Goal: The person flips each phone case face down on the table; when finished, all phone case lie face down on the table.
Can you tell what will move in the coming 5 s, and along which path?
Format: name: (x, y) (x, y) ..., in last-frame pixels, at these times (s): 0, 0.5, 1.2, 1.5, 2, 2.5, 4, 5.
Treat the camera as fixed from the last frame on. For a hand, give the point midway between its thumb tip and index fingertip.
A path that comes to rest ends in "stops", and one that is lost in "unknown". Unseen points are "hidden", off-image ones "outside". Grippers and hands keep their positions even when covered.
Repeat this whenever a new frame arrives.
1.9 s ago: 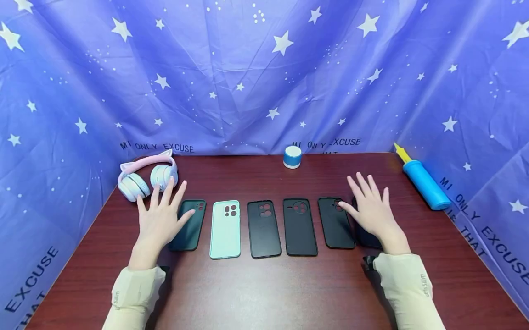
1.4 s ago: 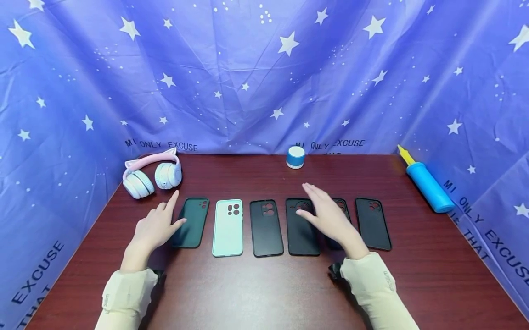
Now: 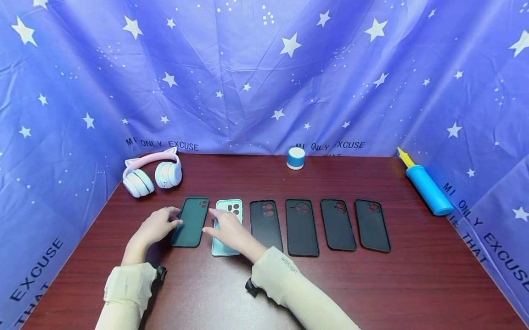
right hand: (209, 220) (198, 226) (199, 225) (200, 224) (196, 223) (193, 225) (195, 220) (201, 226)

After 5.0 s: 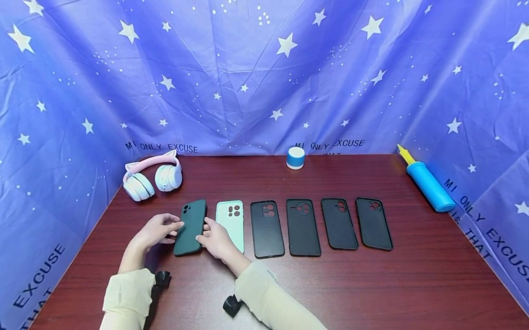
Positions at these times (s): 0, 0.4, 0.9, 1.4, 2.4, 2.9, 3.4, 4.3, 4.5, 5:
left hand: (183, 224) (182, 224) (181, 223) (193, 213) (219, 218) (218, 217) (216, 215) (217, 213) (218, 212) (223, 211)
right hand: (202, 228) (201, 227) (206, 225) (232, 216) (238, 219) (239, 217) (239, 217) (232, 220) stops

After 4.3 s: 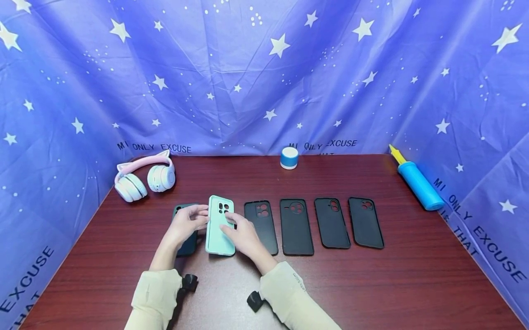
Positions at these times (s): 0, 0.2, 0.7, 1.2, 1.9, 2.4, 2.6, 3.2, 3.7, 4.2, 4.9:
left hand: (211, 213) (212, 212) (216, 211) (221, 214) (219, 219) (215, 220) (213, 220) (210, 220) (208, 214) (222, 200) (247, 210)
right hand: (225, 220) (225, 218) (224, 216) (224, 216) (227, 215) (232, 218) (232, 219) (231, 220) (236, 215) (258, 209) (273, 209)

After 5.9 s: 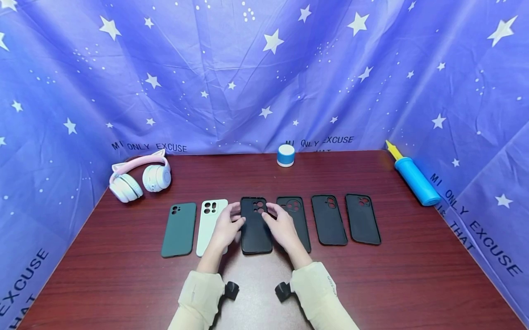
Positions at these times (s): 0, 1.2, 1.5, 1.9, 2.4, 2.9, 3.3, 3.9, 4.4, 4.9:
right hand: (268, 208) (262, 212) (260, 211) (258, 210) (256, 210) (258, 209) (263, 209) stops

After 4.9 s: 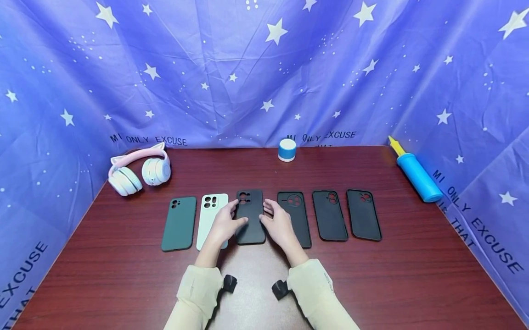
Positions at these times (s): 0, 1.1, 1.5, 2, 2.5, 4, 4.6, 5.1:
black phone case: (293, 219) (293, 219) (293, 219) (294, 218) (293, 217) (291, 211) (293, 209) (295, 208)
left hand: (245, 209) (273, 196) (285, 204) (287, 205) (283, 206) (286, 199) (290, 199) (292, 205)
right hand: (266, 207) (297, 197) (308, 198) (308, 199) (307, 199) (298, 202) stops

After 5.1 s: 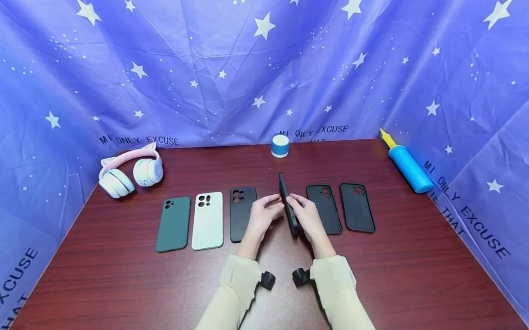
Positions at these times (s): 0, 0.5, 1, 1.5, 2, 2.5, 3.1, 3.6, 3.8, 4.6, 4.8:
left hand: (285, 201) (284, 203) (279, 203) (278, 203) (277, 203) (277, 203) (275, 202) (293, 190) (305, 193) (317, 204) (316, 202)
right hand: (293, 196) (293, 195) (301, 194) (302, 198) (300, 199) (298, 199) (296, 199) (329, 192) (338, 192) stops

